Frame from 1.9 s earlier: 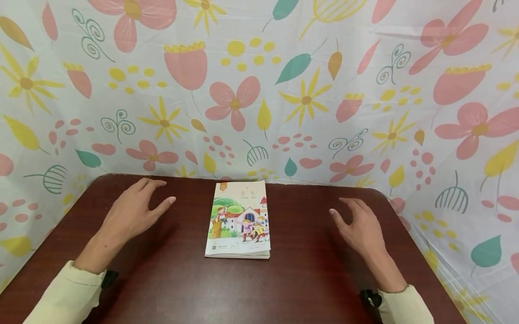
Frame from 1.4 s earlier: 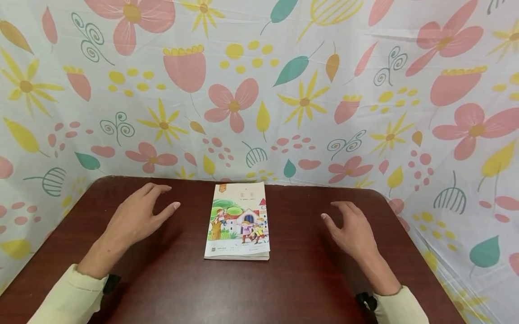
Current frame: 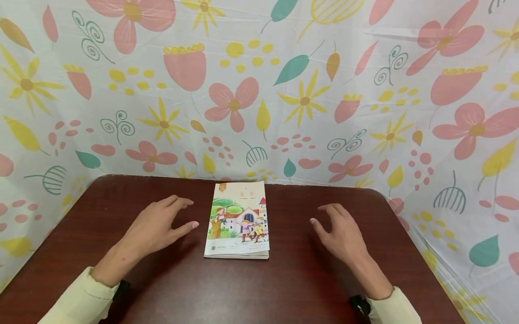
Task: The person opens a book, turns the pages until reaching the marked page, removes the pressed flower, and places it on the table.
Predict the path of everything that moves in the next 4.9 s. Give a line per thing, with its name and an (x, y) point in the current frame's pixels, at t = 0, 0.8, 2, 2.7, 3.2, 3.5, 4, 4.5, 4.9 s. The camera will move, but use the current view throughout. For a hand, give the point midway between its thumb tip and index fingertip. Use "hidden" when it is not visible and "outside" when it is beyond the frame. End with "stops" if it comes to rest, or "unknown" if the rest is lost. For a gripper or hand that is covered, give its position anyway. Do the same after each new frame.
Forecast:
left hand: (203, 214) (214, 230) (224, 243) stops
right hand: (324, 214) (312, 221) (297, 224) (282, 220) (279, 221) (276, 224) (273, 223) stops

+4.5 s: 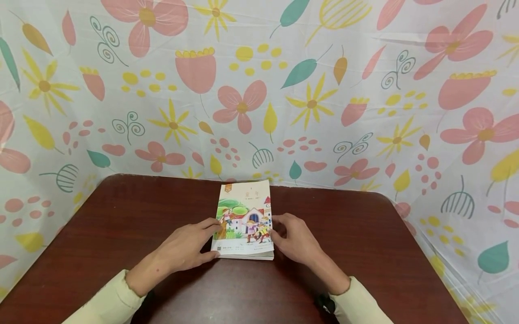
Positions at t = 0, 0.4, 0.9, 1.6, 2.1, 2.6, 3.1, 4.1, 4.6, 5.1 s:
illustrated paperback book: (244, 220) (244, 219) (243, 219) (241, 219) (240, 218) (241, 218) (240, 218) (225, 218) (220, 218) (218, 218)
left hand: (230, 242) (230, 242) (238, 242) (256, 233) (254, 230) (244, 223) (233, 218) (193, 194) (187, 206) (191, 211)
right hand: (278, 226) (277, 222) (274, 216) (264, 215) (257, 223) (256, 229) (259, 231) (261, 243) (262, 249) (264, 251)

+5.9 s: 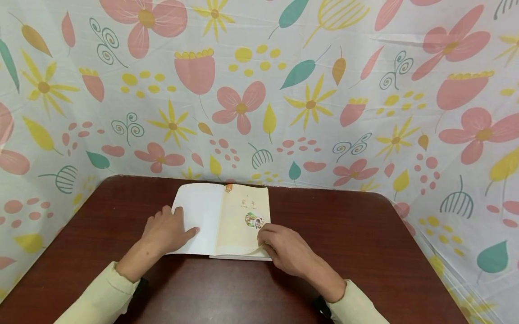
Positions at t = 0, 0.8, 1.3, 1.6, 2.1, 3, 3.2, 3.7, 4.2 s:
left hand: (196, 222) (233, 234) (242, 239) (244, 238) (239, 233) (205, 200) (199, 198) (193, 206) (191, 213)
right hand: (270, 246) (274, 222) (265, 222) (258, 228) (253, 236) (259, 245) (260, 248) (264, 248) (268, 250)

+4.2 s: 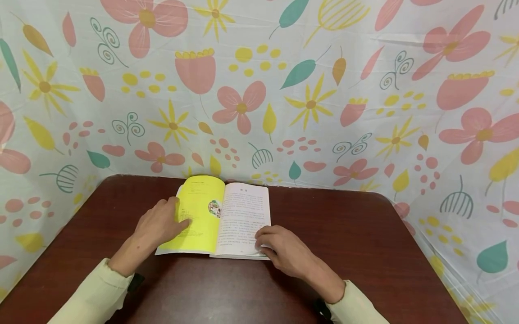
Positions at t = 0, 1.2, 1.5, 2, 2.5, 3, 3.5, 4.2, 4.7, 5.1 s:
left hand: (191, 212) (217, 220) (236, 229) (244, 236) (237, 225) (217, 206) (197, 199) (190, 211) (191, 217) (191, 219)
right hand: (268, 249) (276, 224) (271, 224) (263, 228) (256, 235) (261, 238) (262, 244) (265, 247) (269, 248) (271, 245)

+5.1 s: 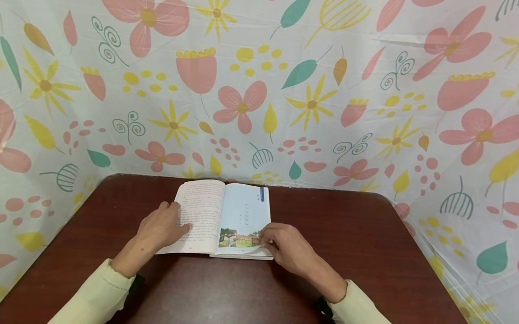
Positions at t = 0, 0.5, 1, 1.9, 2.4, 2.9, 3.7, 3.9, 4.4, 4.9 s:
left hand: (191, 218) (193, 217) (195, 219) (195, 220) (210, 224) (213, 225) (240, 232) (240, 230) (225, 210) (202, 197)
right hand: (272, 245) (274, 249) (275, 250) (270, 241) (273, 234) (274, 239) (267, 214) (261, 219) (253, 240) (262, 241)

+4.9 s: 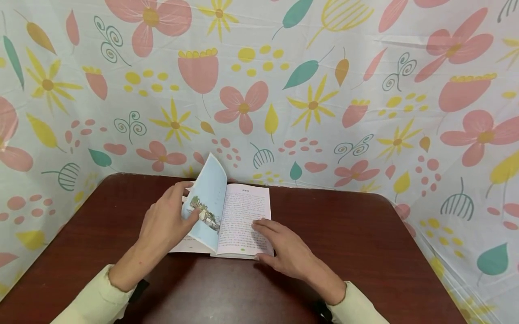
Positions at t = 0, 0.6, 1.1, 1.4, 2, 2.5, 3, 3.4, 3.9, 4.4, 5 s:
left hand: (203, 197) (196, 205) (195, 213) (196, 216) (202, 220) (232, 229) (239, 228) (233, 222) (213, 203) (200, 202) (191, 204)
right hand: (263, 241) (265, 245) (268, 247) (272, 241) (272, 228) (269, 221) (256, 235) (254, 238) (260, 242) (264, 245) (269, 251)

